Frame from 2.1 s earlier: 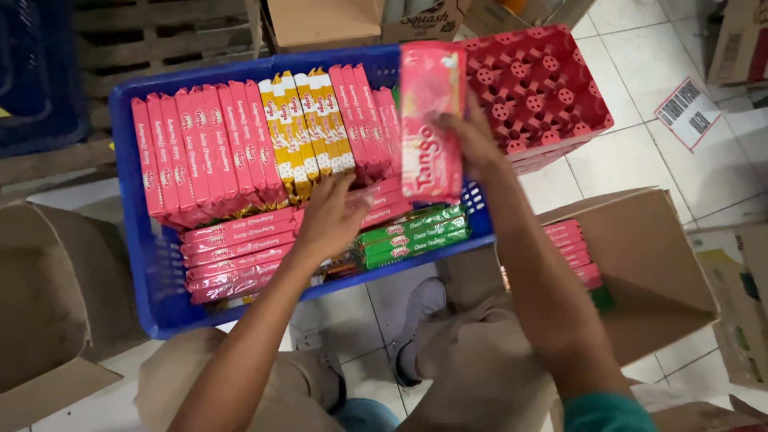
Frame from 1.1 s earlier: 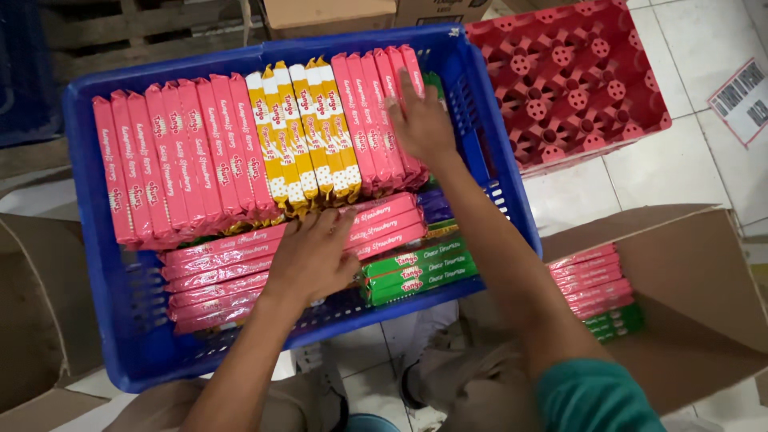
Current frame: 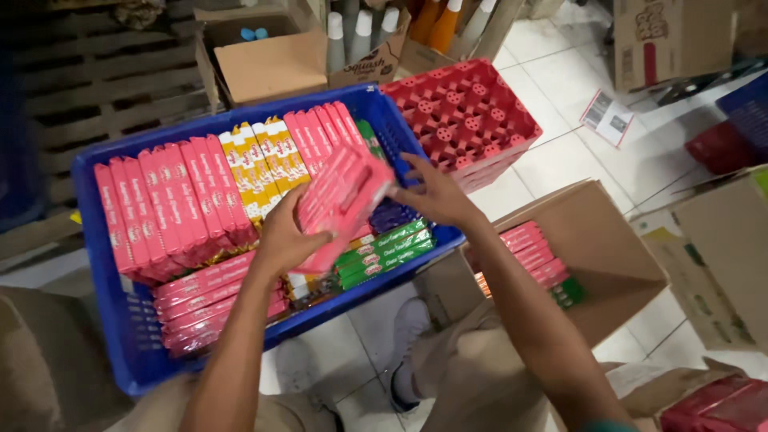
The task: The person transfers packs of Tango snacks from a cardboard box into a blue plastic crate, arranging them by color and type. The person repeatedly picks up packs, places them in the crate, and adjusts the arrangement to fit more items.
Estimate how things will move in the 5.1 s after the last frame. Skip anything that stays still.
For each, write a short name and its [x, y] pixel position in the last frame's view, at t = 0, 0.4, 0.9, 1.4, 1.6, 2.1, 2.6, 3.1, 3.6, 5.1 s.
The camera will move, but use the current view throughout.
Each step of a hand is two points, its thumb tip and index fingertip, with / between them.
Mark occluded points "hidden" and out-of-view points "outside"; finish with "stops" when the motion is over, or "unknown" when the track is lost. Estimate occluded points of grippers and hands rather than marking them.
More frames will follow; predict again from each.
pink Tango wafer packs: [343, 204] [329, 192] [402, 155] [373, 129] [372, 125] [370, 121] [378, 142] stops
green Tango wafer packs: [384, 253] [384, 253] [384, 253] [384, 253] [384, 253] [384, 253] [384, 253] [391, 253] [372, 253] [243, 263]
left hand: [334, 245]/[312, 188] [327, 209]/[307, 184] [375, 284]/[362, 241] [383, 279]/[364, 248] [383, 277]/[363, 249] [383, 275]/[364, 248] [381, 279]/[363, 252] [374, 284]/[360, 253] [346, 280]/[355, 255] [236, 302]/[217, 239]
right hand: [388, 192]/[401, 153] [332, 218]/[354, 138] [393, 165]/[410, 122] [368, 145]/[378, 120] [363, 130]/[373, 118] [342, 139]/[358, 110] [358, 157]/[361, 139] [491, 220]/[477, 202] [468, 228]/[465, 201] [247, 287]/[226, 221]

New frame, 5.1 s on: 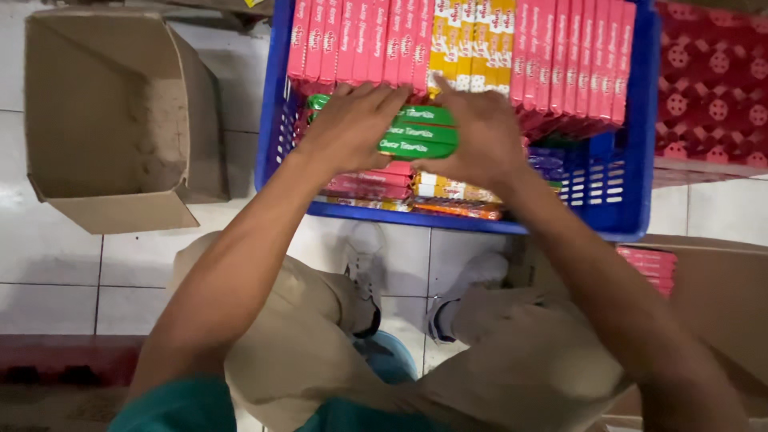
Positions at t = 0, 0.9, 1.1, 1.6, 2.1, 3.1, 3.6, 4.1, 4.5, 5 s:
green Tango wafer packs: [390, 130] [358, 113] [359, 107] [319, 105] stops
orange Tango wafer packs: [602, 287] [602, 287] [602, 287] [602, 287] [554, 277] [565, 272] [727, 303] [766, 237] [594, 105] [491, 20]
left hand: [386, 167]/[405, 91] [359, 142]/[377, 79] [363, 139]/[378, 76] [541, 215]/[580, 178] [594, 262]/[629, 262] [573, 264]/[616, 262] [582, 260]/[638, 254] [661, 163]/[647, 171] [612, 109]/[582, 90] [492, 24]/[468, 16]
right hand: [411, 160]/[434, 76] [502, 143]/[503, 120] [525, 140]/[525, 121] [654, 281]/[638, 274] [551, 286]/[556, 282] [584, 261]/[611, 279] [730, 298]/outside outside [662, 171]/[727, 135] [701, 189]/[710, 155]

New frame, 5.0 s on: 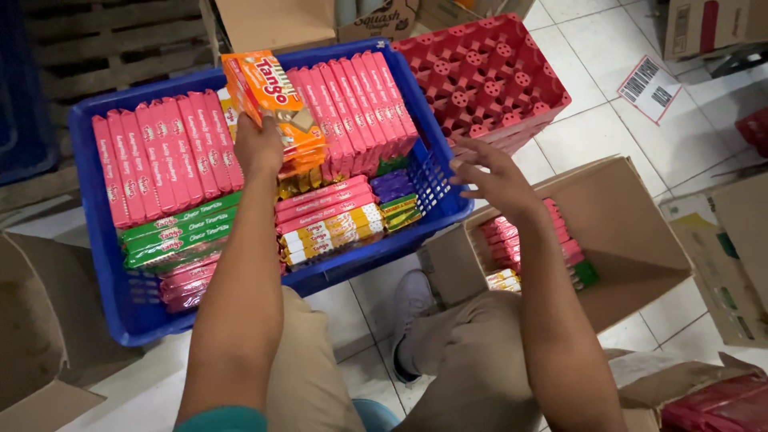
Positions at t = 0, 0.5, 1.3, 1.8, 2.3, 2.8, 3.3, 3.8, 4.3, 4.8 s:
yellow and white Tango packs: [503, 281] [503, 281] [480, 296] [483, 291] [522, 281] [570, 191] [403, 118] [375, 107] [365, 97] [354, 103]
left hand: [272, 114]/[256, 115] [432, 208]/[439, 174] [450, 277]/[484, 257] [450, 272]/[490, 252] [439, 276]/[477, 252] [472, 198]/[477, 198] [402, 123]/[379, 95] [377, 112]/[351, 91] [393, 165]/[389, 115] [420, 185]/[424, 144]
right hand: [457, 165]/[457, 137] [548, 181]/[543, 178] [487, 272]/[519, 282] [480, 273]/[508, 268] [531, 256]/[553, 256] [575, 186]/[623, 138] [451, 120]/[475, 75] [463, 130]/[470, 95] [464, 130]/[467, 103] [517, 143]/[519, 118]

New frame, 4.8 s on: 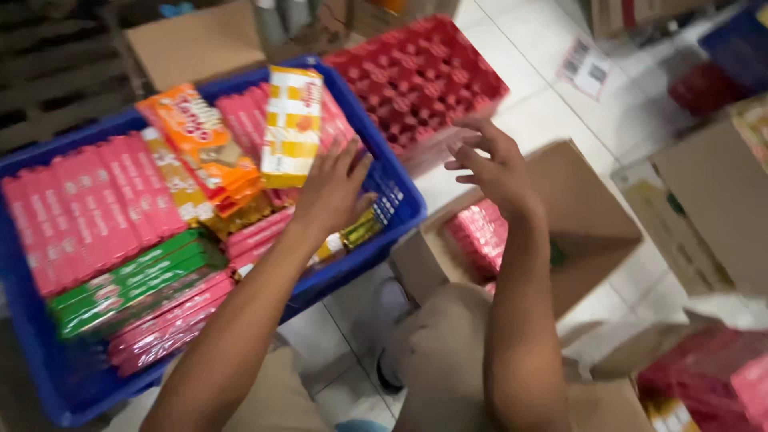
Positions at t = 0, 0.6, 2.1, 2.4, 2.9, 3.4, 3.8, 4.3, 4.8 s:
pink Tango wafer packs: hidden [483, 305] [493, 287] [526, 243] [366, 171] [111, 177] [128, 177] [128, 178] [145, 193]
left hand: [373, 199]/[370, 157] [408, 276]/[441, 251] [412, 272]/[440, 248] [417, 256]/[432, 240] [344, 163]/[366, 151] [115, 176]/[86, 169] [123, 174]/[89, 176] [134, 190]/[95, 170] [386, 270]/[411, 248]
right hand: [456, 147]/[454, 120] [472, 298]/[491, 291] [478, 270]/[509, 261] [523, 233]/[560, 214] [383, 183]/[435, 93] [296, 200]/[302, 126] [299, 186]/[301, 125] [350, 160]/[356, 107] [482, 183]/[484, 169]

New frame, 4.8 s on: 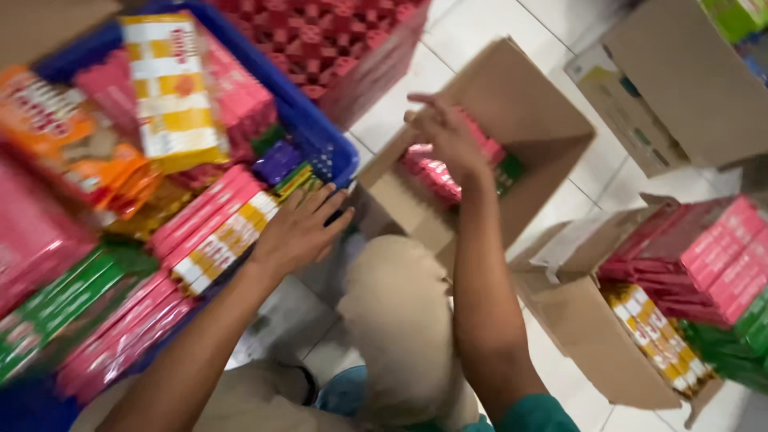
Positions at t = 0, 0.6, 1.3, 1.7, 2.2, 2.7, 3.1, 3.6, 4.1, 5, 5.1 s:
pink Tango wafer packs: [420, 160] [437, 134] [426, 144] [410, 154] [411, 156] [409, 151] [430, 143] [201, 116] outside outside outside
open cardboard box: [480, 156] [476, 155] [470, 161] [468, 168] [466, 168] [468, 169] [469, 176] [457, 171] stops
left hand: [330, 240]/[350, 212] [364, 215]/[362, 211] [370, 228]/[353, 217] [369, 222]/[356, 209] [373, 220]/[361, 201] [374, 215]/[361, 202] [382, 193]/[356, 167] [240, 197]/[108, 120] outside [5, 186]/outside [146, 197]/[142, 192]
right hand: [410, 122]/[412, 104] [413, 171]/[415, 163] [407, 179]/[403, 179] [401, 181]/[396, 183] [418, 154]/[424, 140] [395, 173]/[411, 126] [428, 145]/[455, 77] [152, 120]/[164, 27] [164, 123]/[174, 73] [267, 124]/[252, 91] [299, 133]/[286, 94]

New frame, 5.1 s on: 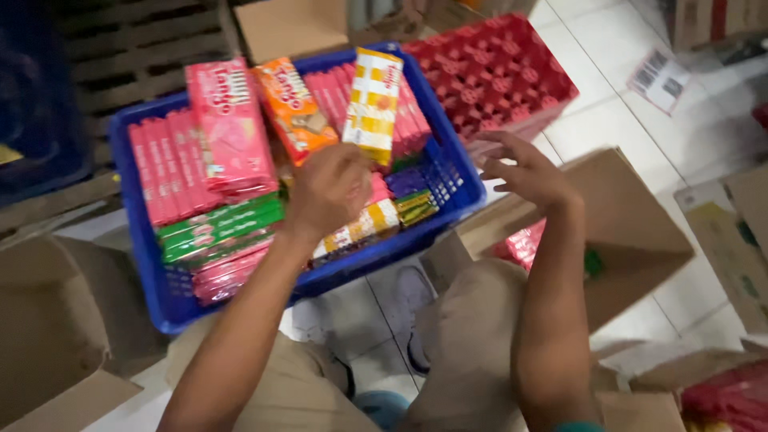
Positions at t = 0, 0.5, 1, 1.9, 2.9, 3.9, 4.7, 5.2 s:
pink Tango wafer packs: [521, 245] [521, 245] [534, 242] [504, 247] [517, 240] [312, 148] [183, 155] [173, 158]
left hand: [367, 170]/[364, 166] [474, 246]/[482, 232] [481, 251]/[491, 222] [489, 250]/[494, 222] [482, 252]/[483, 224] [281, 194]/[236, 142] [169, 166]/[136, 144] [166, 210]/[144, 192]
right hand: [487, 165]/[483, 135] [512, 265]/[510, 262] [515, 254]/[516, 238] [474, 257]/[472, 250] [526, 226]/[547, 217] [334, 187]/[340, 111] [361, 161]/[360, 131] [370, 124]/[391, 115]

